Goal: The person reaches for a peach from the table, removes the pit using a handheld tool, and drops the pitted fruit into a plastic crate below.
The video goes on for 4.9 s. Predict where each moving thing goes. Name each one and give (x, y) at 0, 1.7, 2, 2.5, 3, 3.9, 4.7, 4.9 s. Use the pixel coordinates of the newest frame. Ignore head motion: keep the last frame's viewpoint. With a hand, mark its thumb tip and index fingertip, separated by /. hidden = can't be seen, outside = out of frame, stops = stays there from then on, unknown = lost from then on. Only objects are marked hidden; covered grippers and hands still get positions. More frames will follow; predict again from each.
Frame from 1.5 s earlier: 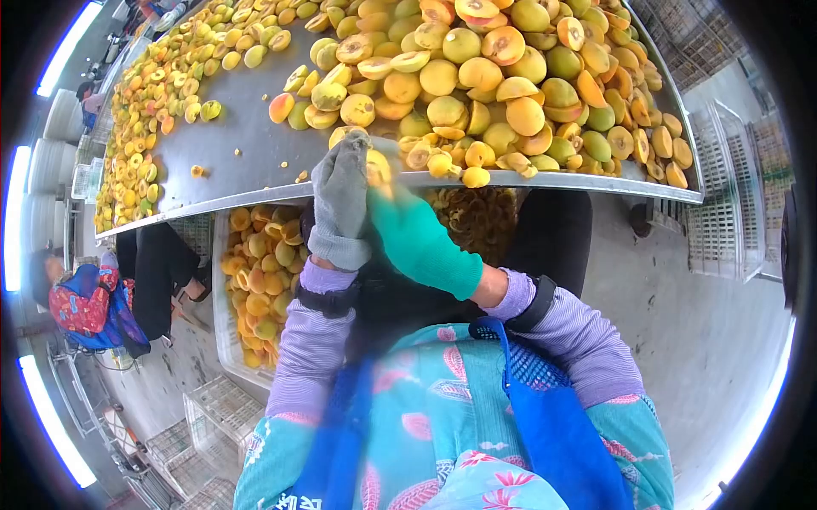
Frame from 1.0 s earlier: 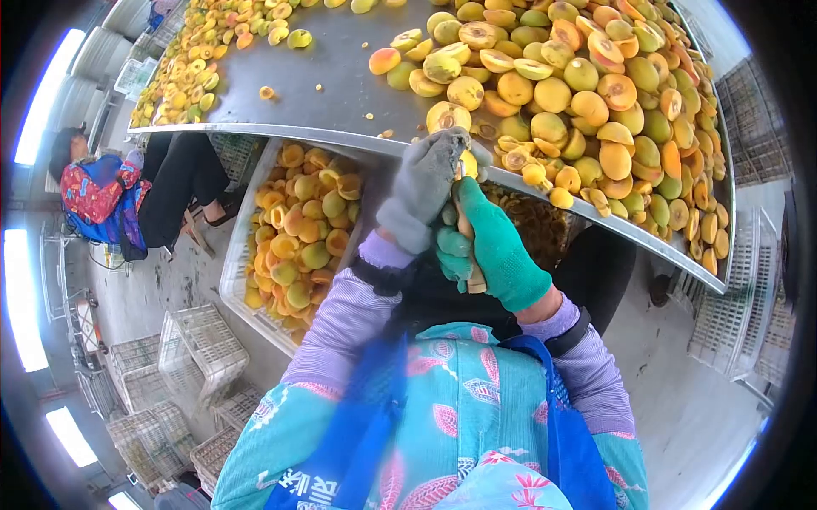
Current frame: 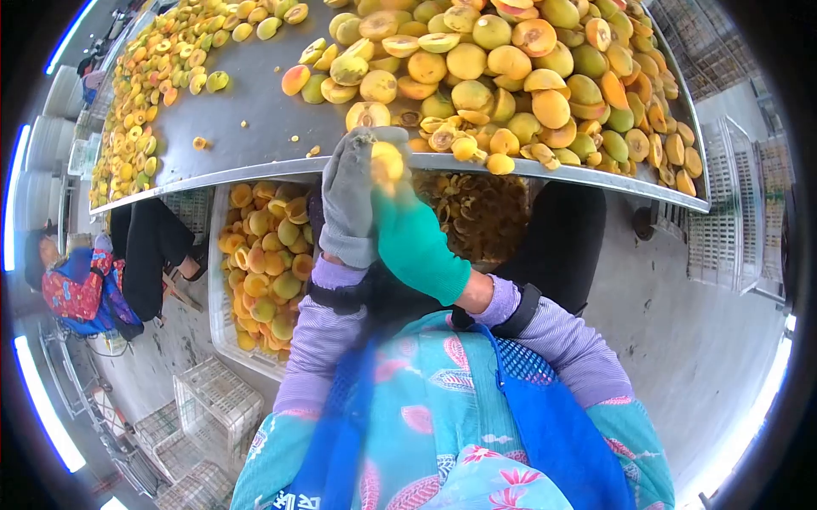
wooden-handled pitting tool: hidden (396, 146) (403, 153) (414, 196) (424, 240) hidden (381, 246) (355, 231)
yellow peach half: (368, 117) (381, 136) (389, 143) (413, 159) (411, 143) (423, 142) (372, 176) (347, 173)
left hand: (363, 138)/(392, 142) (378, 141)/(381, 116) (397, 142)/(398, 122) (396, 122)/(410, 130) (393, 109)/(402, 113) (411, 109)/(428, 118) (348, 141)/(379, 146) (314, 142)/(348, 144)
right hand: (371, 206)/(389, 191) (398, 178)/(414, 175) (400, 186)/(416, 180) (404, 197)/(398, 199) (410, 159)/(401, 214) (415, 175)/(406, 189) (365, 195)/(369, 243) (352, 192)/(345, 239)

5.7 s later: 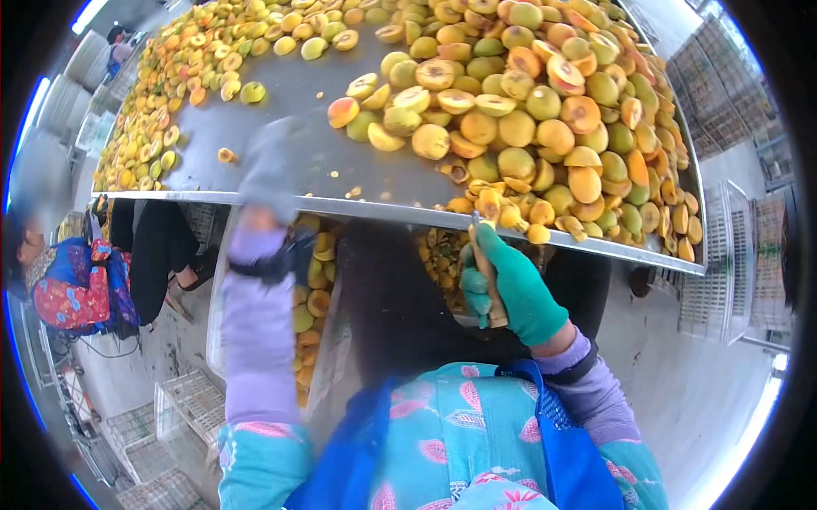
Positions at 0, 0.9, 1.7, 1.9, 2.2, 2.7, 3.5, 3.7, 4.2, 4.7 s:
wooden-handled pitting tool: (486, 272) hidden (474, 297) (486, 268) (476, 269) (437, 226) (455, 271) (460, 282) (470, 310) (456, 303)
yellow-green peach half: (402, 120) (463, 236) (311, 231) hidden hidden hidden hidden hidden hidden hidden
yellow peach half: (384, 138) (384, 138) (384, 138) (384, 138) (384, 138) (420, 210) (442, 223) (452, 221) (460, 215) (344, 221)
peach pit with yellow flesh: hidden hidden (461, 235) (473, 217) (486, 227) stops
left hand: (309, 124)/(312, 129) (456, 198)/(472, 207) (296, 210)/(306, 201) (252, 234)/(242, 237) (364, 143)/(356, 138) (397, 173)/(437, 178) (437, 178)/(454, 202) (454, 174)/(464, 202) (456, 170)/(478, 201) (336, 203)/(346, 200)
right hand: (484, 229)/(465, 262) (464, 272)/(460, 255) (482, 247)/(468, 296) (485, 227)/(469, 258) (477, 225)/(461, 256) (435, 256)/(446, 234) (437, 264)/(432, 244) (439, 259)/(433, 255) (453, 252)/(445, 268) (457, 254)/(444, 300)

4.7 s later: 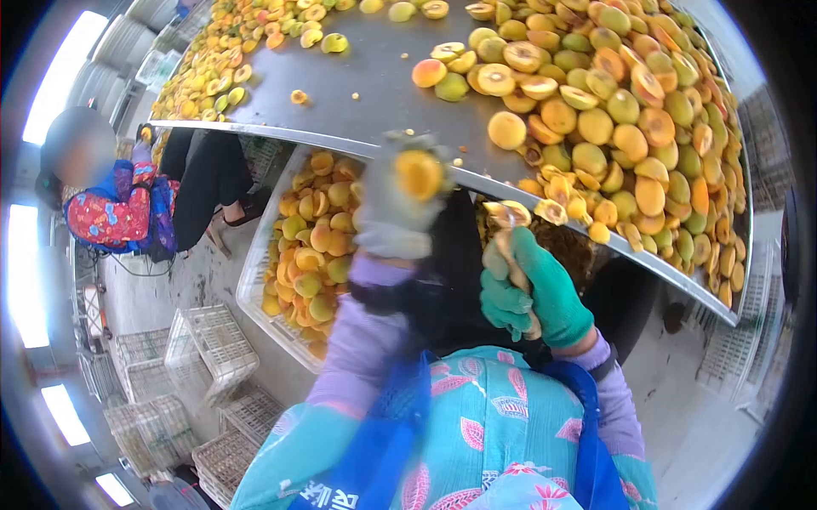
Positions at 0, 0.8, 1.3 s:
wooden-handled pitting tool: (517, 274) (534, 174) (553, 198)
red-blushed peach half: (429, 73) (434, 72) (534, 179)
left hand: (415, 152)/(424, 153) (447, 68)/(453, 56) (547, 159)/(553, 157)
right hand: (528, 225)/(507, 268) (520, 192)/(523, 186) (544, 222)/(549, 223)

